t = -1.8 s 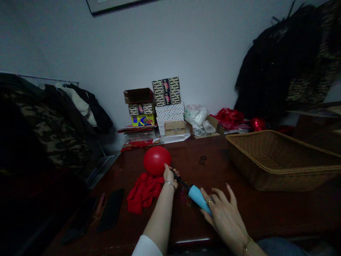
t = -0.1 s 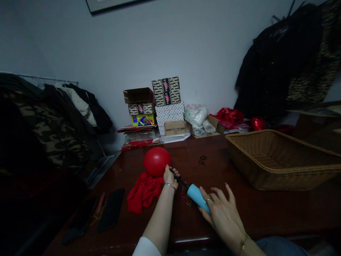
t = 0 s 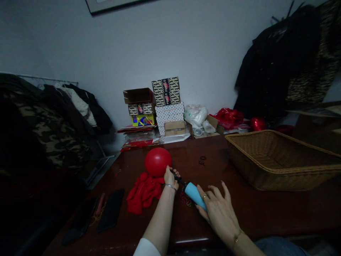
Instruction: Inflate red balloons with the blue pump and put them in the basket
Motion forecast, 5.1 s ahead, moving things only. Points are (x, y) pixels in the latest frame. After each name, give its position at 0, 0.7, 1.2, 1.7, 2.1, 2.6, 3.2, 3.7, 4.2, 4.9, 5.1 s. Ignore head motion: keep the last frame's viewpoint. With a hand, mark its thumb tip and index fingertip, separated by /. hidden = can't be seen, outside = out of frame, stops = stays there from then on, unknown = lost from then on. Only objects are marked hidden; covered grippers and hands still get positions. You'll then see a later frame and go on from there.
blue hand pump: (195, 195) (197, 197) (203, 200) (190, 189) (193, 192) (204, 200) (191, 188) (195, 194) (202, 199) (190, 188) (191, 190)
right hand: (200, 202)/(197, 186) (204, 206)/(200, 189) (210, 212)/(207, 193) (193, 195)/(193, 180) (198, 201)/(197, 184) (211, 212)/(209, 193) (194, 195)/(194, 180) (201, 204)/(199, 187) (209, 211)/(206, 193) (192, 194)/(192, 180) (194, 198)/(194, 182)

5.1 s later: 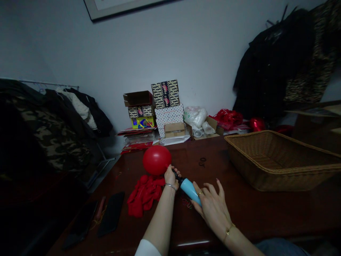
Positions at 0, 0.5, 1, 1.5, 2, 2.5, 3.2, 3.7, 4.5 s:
blue hand pump: (191, 191) (202, 201) (193, 194) (191, 192) (202, 202) (194, 195) (194, 196) (203, 203) (191, 193)
right hand: (194, 199)/(194, 183) (210, 213)/(207, 195) (197, 201)/(196, 185) (194, 200)/(194, 184) (209, 214)/(206, 195) (198, 203)/(197, 186) (200, 205)/(198, 188) (210, 215)/(207, 196) (194, 200)/(193, 184)

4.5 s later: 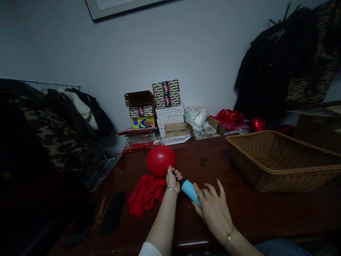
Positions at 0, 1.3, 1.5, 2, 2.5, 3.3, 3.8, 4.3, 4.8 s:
blue hand pump: (191, 193) (190, 191) (190, 192) (200, 202) (198, 203) (191, 195) (200, 202) (191, 194) (190, 194)
right hand: (194, 200)/(194, 184) (193, 198)/(193, 182) (193, 200)/(194, 184) (206, 214)/(205, 196) (206, 214)/(202, 196) (195, 203)/(195, 187) (208, 214)/(205, 196) (194, 201)/(194, 186) (194, 202)/(194, 186)

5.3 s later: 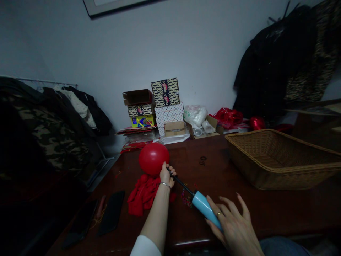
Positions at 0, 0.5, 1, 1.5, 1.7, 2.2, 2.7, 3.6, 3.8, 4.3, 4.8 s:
inflated red balloon: (153, 159) (154, 159) (158, 160) (161, 158) (156, 158) (157, 159) (160, 159) (156, 159) (158, 158) (158, 157) (161, 158)
blue hand pump: (202, 204) (195, 199) (189, 193) (195, 198) (200, 203) (198, 201) (187, 191) (195, 199) (190, 195) (186, 189) (187, 190)
right hand: (209, 217)/(207, 197) (202, 207)/(199, 191) (192, 199)/(193, 185) (202, 207)/(201, 191) (207, 216)/(205, 197) (204, 210)/(201, 193) (190, 198)/(190, 183) (200, 210)/(200, 193) (194, 202)/(195, 186) (188, 194)/(190, 181) unknown

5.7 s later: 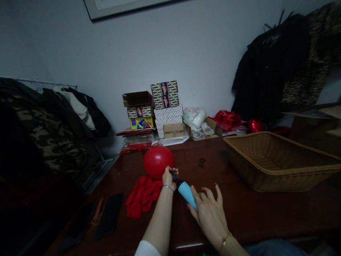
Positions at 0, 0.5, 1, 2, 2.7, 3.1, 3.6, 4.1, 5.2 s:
inflated red balloon: (159, 161) (159, 161) (152, 163) (157, 163) (162, 163) (174, 157) (189, 170) (171, 195) (164, 183)
blue hand pump: (188, 195) (189, 196) (195, 202) (223, 181) (225, 181) (228, 186) stops
left hand: (170, 166)/(171, 170) (170, 166)/(171, 170) (164, 165)/(164, 170) (168, 170)/(167, 175) (170, 169)/(170, 175) (177, 171)/(175, 180) (176, 178)/(169, 183) (168, 185)/(168, 178) (164, 181)/(164, 173)
right hand: (191, 202)/(192, 187) (193, 204)/(193, 188) (201, 213)/(199, 195) (224, 186)/(228, 178) (217, 182)/(220, 171) (180, 187)/(179, 165) (176, 183)/(174, 164) (169, 198)/(171, 163) (168, 192)/(168, 164)

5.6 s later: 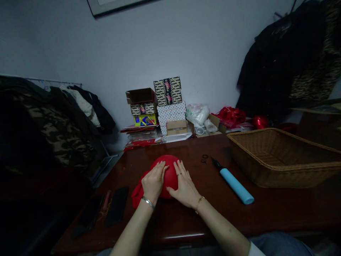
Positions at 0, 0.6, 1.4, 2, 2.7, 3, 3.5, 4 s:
inflated red balloon: (167, 176) (165, 182) (165, 177) (167, 186) (165, 187) (165, 187) (170, 188) (170, 188)
left hand: (166, 170)/(166, 164) (162, 176)/(162, 170) (161, 171)/(162, 165) (165, 179)/(168, 171) (168, 181)/(172, 174) (169, 180)/(173, 174) (173, 180)/(175, 175) (174, 180)/(175, 174)
right hand: (171, 188)/(175, 163) (162, 193)/(168, 167) (163, 189)/(167, 161) (172, 198)/(168, 168) (174, 192)/(177, 165) (197, 178)/(199, 175) (198, 180)/(198, 181) (198, 183)/(197, 184)

